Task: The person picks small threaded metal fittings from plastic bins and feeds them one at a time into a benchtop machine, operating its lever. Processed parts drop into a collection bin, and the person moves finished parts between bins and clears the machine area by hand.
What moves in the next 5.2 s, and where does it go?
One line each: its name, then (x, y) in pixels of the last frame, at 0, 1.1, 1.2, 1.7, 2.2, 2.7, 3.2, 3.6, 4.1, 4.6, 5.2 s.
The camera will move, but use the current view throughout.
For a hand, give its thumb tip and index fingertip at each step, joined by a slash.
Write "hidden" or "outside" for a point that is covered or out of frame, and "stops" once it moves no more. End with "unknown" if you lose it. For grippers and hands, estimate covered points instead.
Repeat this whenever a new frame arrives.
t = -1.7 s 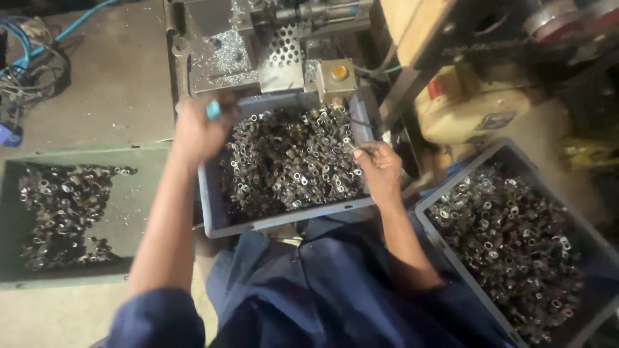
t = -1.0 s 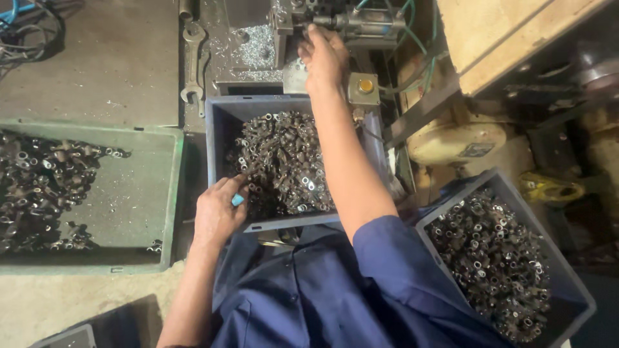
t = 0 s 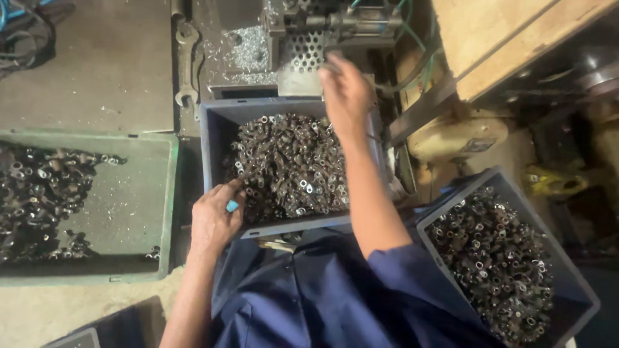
blue-handled thin metal tool: (238, 194) hidden hidden hidden (31, 199) (236, 173) (248, 183) (244, 187) (226, 167) (262, 32) (236, 47)
small metal fitting: hidden hidden hidden hidden (60, 204) (253, 184) (307, 182) (360, 166) (369, 163) (362, 164) (359, 163)
left hand: (241, 194)/(240, 181) (67, 178)/(55, 168) (67, 183)/(56, 174) (59, 201)/(47, 196) (62, 203)/(56, 199) (252, 183)/(251, 177) (259, 199)/(255, 192) (249, 203)/(248, 194) (235, 168)/(230, 154) (239, 35)/(244, 28) (251, 58)/(248, 52)
right hand: (324, 72)/(330, 56) (366, 171)/(378, 156) (365, 172)/(376, 159) (365, 173)/(375, 160) (359, 172)/(367, 160) (261, 197)/(260, 175) (309, 187)/(309, 171) (360, 174)/(366, 161) (371, 173)/(375, 162) (364, 176)/(366, 167) (364, 174)/(366, 164)

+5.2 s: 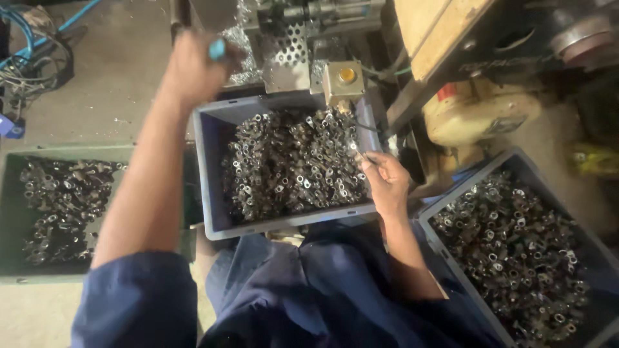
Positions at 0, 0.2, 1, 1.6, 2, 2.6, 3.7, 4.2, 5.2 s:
blue-handled thin metal tool: (220, 47) (218, 141) (236, 183) (193, 166) (59, 191) (57, 212) (45, 211) (52, 207) (257, 194)
small metal fitting: (357, 153) (350, 141) (286, 16) (284, 11) stops
left hand: (236, 57)/(233, 51) (231, 140)/(228, 130) (239, 181)/(238, 172) (201, 176)/(194, 167) (82, 197)/(75, 188) (84, 215)/(81, 215) (71, 215)/(63, 211) (83, 215)/(72, 217) (259, 197)/(264, 200)
right hand: (366, 164)/(368, 154) (359, 148)/(358, 140) (286, 9)/(287, 6) (341, 85)/(356, 74) (353, 133)/(366, 105) (365, 165)/(376, 148) (362, 168)/(372, 152) (362, 167)/(372, 153) (275, 202)/(270, 189)

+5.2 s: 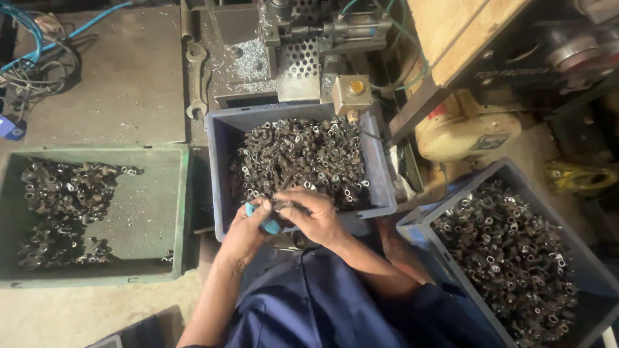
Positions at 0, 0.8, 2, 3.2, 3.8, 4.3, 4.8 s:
blue-handled thin metal tool: (265, 200) (262, 56) (249, 188) (65, 199) (53, 216) (55, 212) (266, 178)
small metal fitting: (278, 204) (364, 168) (297, 42) (297, 30) stops
left hand: (267, 203)/(271, 206) (247, 59)/(253, 49) (250, 186)/(250, 175) (73, 217)/(72, 206) (78, 222)/(74, 231) (86, 222)/(79, 219) (268, 216)/(267, 187)
right hand: (285, 207)/(280, 194) (360, 180)/(365, 169) (302, 38)/(303, 39) (350, 129)/(373, 95) (364, 166)/(375, 149) (353, 171)/(362, 154) (279, 183)/(270, 178)

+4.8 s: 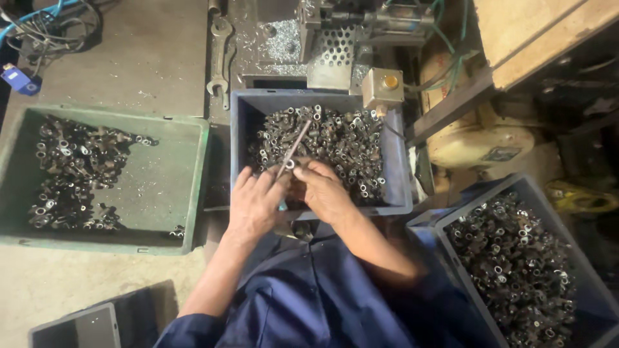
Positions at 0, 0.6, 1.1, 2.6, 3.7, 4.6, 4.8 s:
blue-handled thin metal tool: (286, 164) (260, 168) (259, 180) (314, 33) (265, 175) (256, 169) (208, 163)
small metal fitting: (293, 165) (376, 158) (412, 154) (400, 151) (335, 28) (338, 16) (338, 16)
left hand: (283, 203)/(287, 173) (265, 185)/(266, 170) (263, 182)/(260, 165) (297, 29)/(300, 21) (266, 176)/(267, 161) (260, 168)/(256, 156) (218, 162)/(212, 150)
right hand: (298, 170)/(290, 165) (373, 163)/(378, 150) (402, 162)/(413, 152) (397, 161)/(400, 152) (340, 27)/(341, 28) (380, 88)/(390, 78) (380, 97)/(393, 84)

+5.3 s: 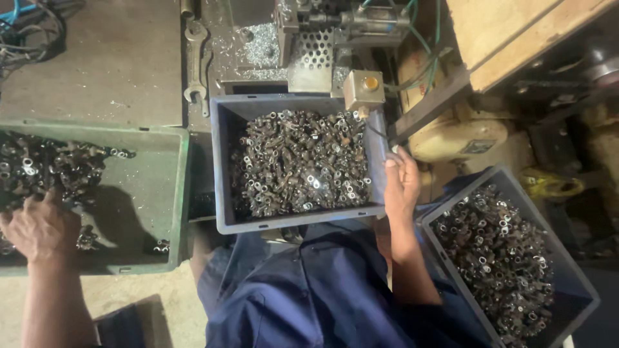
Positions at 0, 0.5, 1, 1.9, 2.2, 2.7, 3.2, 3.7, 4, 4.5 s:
blue-handled thin metal tool: (45, 189) (52, 192) (61, 192) (241, 168) (233, 167) (232, 168) (247, 129) (274, 36) (266, 22) (247, 174)
small metal fitting: hidden hidden hidden (275, 195) (329, 172) (391, 157) (379, 160) (370, 156) (367, 156) (339, 115)
left hand: (58, 205)/(62, 205) (71, 203)/(65, 212) (96, 209)/(81, 220) (270, 192)/(263, 187) (261, 186)/(255, 179) (252, 186)/(252, 176) (243, 138)/(244, 118) (249, 33)/(257, 31) (260, 33)/(257, 25) (249, 173)/(250, 162)
right hand: (391, 164)/(399, 148) (388, 165)/(391, 153) (379, 167)/(383, 156) (275, 204)/(271, 184) (324, 178)/(325, 166) (381, 162)/(390, 153) (376, 165)/(385, 151) (373, 167)/(375, 157) (373, 166)/(374, 158) (351, 122)/(345, 112)

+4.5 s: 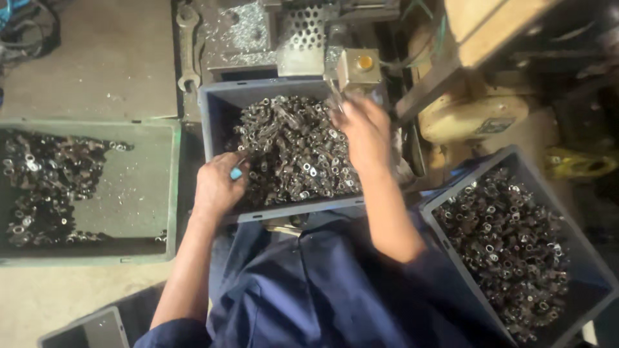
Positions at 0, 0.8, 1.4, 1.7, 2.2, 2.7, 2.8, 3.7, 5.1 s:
blue-handled thin metal tool: (243, 163) (244, 161) (217, 145) (78, 168) (49, 195) (45, 193) (34, 192) (13, 205) (234, 149)
small metal fitting: (336, 99) outside outside outside hidden hidden hidden hidden hidden
left hand: (245, 163)/(246, 151) (246, 160)/(246, 147) (221, 153)/(214, 141) (94, 180)/(91, 169) (76, 208)/(70, 211) (71, 206)/(67, 217) (61, 206)/(56, 214) (35, 206)/(37, 217) (243, 167)/(234, 145)
right hand: (349, 106)/(343, 94) (308, 10)/(309, 3) (357, 80)/(370, 63) (371, 144)/(388, 123) (373, 156)/(384, 140) (371, 156)/(381, 142) (371, 157)/(381, 141) (371, 157)/(381, 142) (361, 149)/(369, 136)

